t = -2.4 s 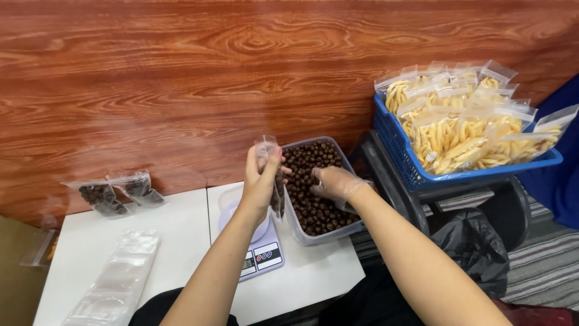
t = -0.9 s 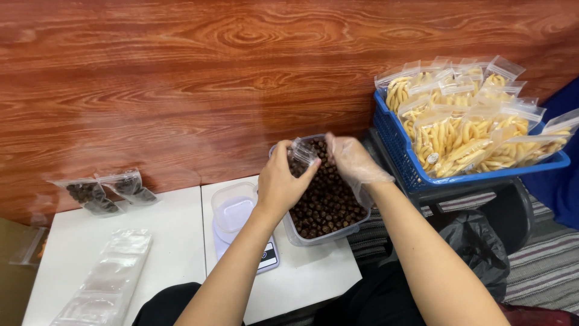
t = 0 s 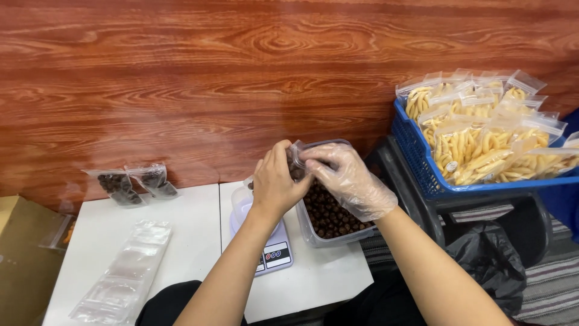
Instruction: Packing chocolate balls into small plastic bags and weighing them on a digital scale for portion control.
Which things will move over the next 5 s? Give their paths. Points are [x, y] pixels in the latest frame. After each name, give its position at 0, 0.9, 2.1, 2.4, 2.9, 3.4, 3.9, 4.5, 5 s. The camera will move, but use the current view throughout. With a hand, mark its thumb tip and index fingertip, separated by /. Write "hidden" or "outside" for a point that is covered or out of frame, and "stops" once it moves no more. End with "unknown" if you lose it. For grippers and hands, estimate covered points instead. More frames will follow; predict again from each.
zip bag of chocolate balls: [293, 165] [248, 212] [246, 220] [248, 219] [268, 192] [265, 209] [261, 212] [265, 197] [249, 210]
left hand: [311, 166]/[291, 147] [207, 144]/[195, 130] [208, 145]/[214, 136] [215, 148]/[226, 144] [289, 211]/[282, 183] [285, 195]/[282, 190] [290, 207]/[279, 189] [280, 201]/[266, 173] [226, 192]/[220, 164]
right hand: [302, 163]/[298, 159] [263, 218]/[249, 214] [273, 223]/[254, 223] [261, 227]/[247, 212] [288, 172]/[290, 164] [288, 182]/[283, 189] [282, 188]/[276, 198] [265, 187]/[254, 182] [259, 211]/[251, 208]

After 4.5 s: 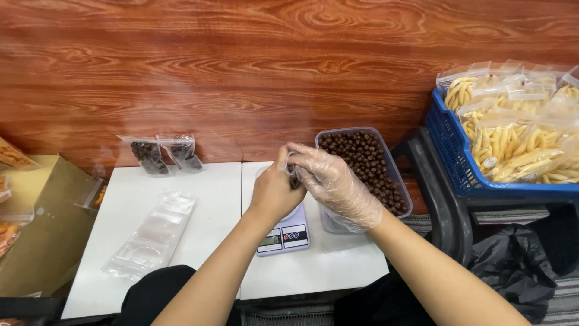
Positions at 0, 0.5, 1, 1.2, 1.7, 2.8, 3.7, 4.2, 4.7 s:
zip bag of chocolate balls: [293, 177] [274, 189] [271, 197] [271, 197] [271, 197] [297, 185] [323, 176] [299, 162] [276, 186]
left hand: [306, 182]/[294, 154] [253, 169]/[249, 141] [245, 148]/[244, 130] [247, 145]/[242, 129] [249, 147]/[245, 131] [319, 182]/[309, 137] [334, 197]/[328, 156] [309, 169]/[299, 146] [250, 147]/[234, 112]
right hand: [295, 166]/[285, 159] [285, 191]/[277, 187] [296, 198]/[289, 194] [300, 193]/[295, 189] [295, 201]/[288, 197] [344, 184]/[349, 178] [336, 173]/[331, 154] [317, 168]/[314, 146] [292, 183]/[284, 176]

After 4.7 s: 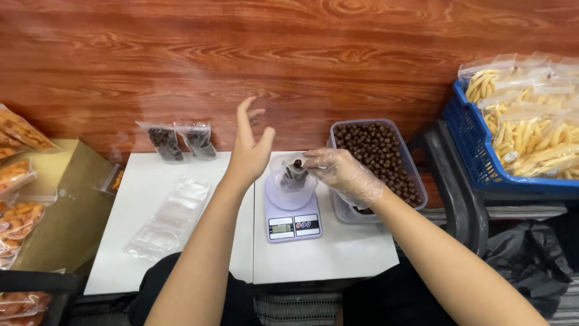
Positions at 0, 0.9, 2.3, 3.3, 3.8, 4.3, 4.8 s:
zip bag of chocolate balls: [293, 173] [287, 182] [309, 177] [309, 169] [309, 172] [321, 150] [329, 150]
left hand: [269, 133]/[254, 98] [262, 126]/[256, 93] [340, 178]/[326, 164] [329, 169]/[316, 159] [329, 169]/[322, 160] [336, 170]/[329, 167] [335, 175]/[322, 151]
right hand: [308, 171]/[301, 164] [330, 181]/[316, 181] [326, 151]/[311, 151] [346, 148]/[327, 148] [337, 156]/[322, 146] [332, 133]/[335, 119] [311, 154]/[316, 133]

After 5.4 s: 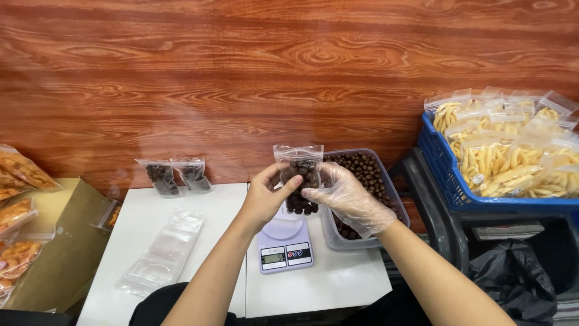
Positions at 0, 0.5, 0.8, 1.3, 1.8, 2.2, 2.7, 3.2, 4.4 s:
zip bag of chocolate balls: [299, 179] [296, 176] [288, 187] [292, 196] [291, 200] [291, 204] [286, 205] [289, 207] [276, 210]
left hand: [301, 176]/[296, 168] [301, 178]/[296, 166] [310, 176]/[294, 164] [311, 181]/[303, 183] [305, 179]/[303, 184] [297, 175]/[300, 179] [287, 170]/[293, 176] [298, 178]/[301, 180] [294, 222]/[288, 200]
right hand: [294, 198]/[298, 177] [297, 190]/[304, 168] [310, 172]/[316, 143] [316, 177]/[305, 178] [305, 192]/[304, 185] [304, 186]/[304, 183] [303, 186]/[303, 186] [301, 186]/[301, 185] [282, 187]/[281, 187]

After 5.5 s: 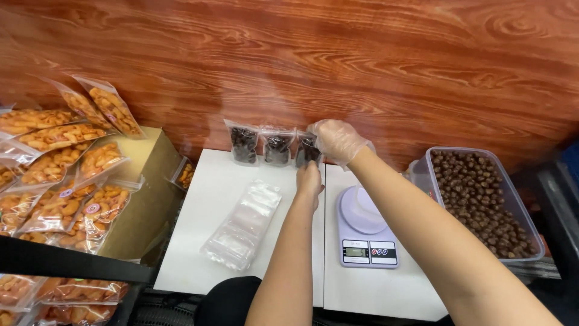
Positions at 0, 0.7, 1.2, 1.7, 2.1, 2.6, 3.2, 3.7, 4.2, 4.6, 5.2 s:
empty clear zip bag: hidden [244, 229] [249, 216] [249, 219] [254, 220] [259, 215] [351, 182] [460, 202] [455, 220] [434, 221] [433, 225]
left hand: [316, 161]/[309, 165] [286, 234]/[256, 184] [261, 243]/[236, 197] [269, 232]/[237, 202] [279, 229]/[240, 203] [282, 228]/[240, 199] [336, 215]/[329, 162] [422, 208]/[422, 202] [447, 205]/[432, 206] [429, 212]/[422, 212] [438, 255]/[450, 198]
right hand: [317, 143]/[313, 135] [361, 147]/[362, 135] [381, 179]/[379, 166] [397, 184]/[393, 174] [438, 174]/[441, 178] [468, 188]/[463, 187] [426, 174]/[415, 156] [477, 182]/[487, 151] [444, 228]/[445, 203] [423, 223]/[419, 198] [423, 233]/[426, 225]

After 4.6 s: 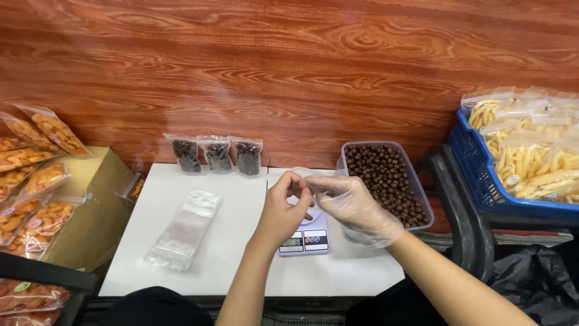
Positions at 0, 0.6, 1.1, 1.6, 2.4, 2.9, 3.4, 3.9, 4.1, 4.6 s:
empty clear zip bag: [306, 195] [313, 200] [303, 216] [302, 215] [271, 197] [288, 202] [298, 201] [353, 216] [357, 215] [346, 208]
left hand: [311, 190]/[306, 191] [327, 227]/[328, 178] [331, 222]/[322, 203] [319, 228]/[318, 202] [296, 200]/[280, 186] [306, 216]/[301, 204] [318, 198]/[307, 188] [376, 224]/[363, 205] [379, 225]/[366, 205] [369, 215]/[356, 197]
right hand: [305, 199]/[299, 179] [315, 210]/[317, 203] [325, 219]/[305, 221] [320, 225]/[303, 231] [310, 219]/[297, 167] [293, 211]/[291, 205] [347, 155]/[353, 158] [362, 187]/[360, 165] [361, 183]/[361, 168] [376, 152]/[372, 163]

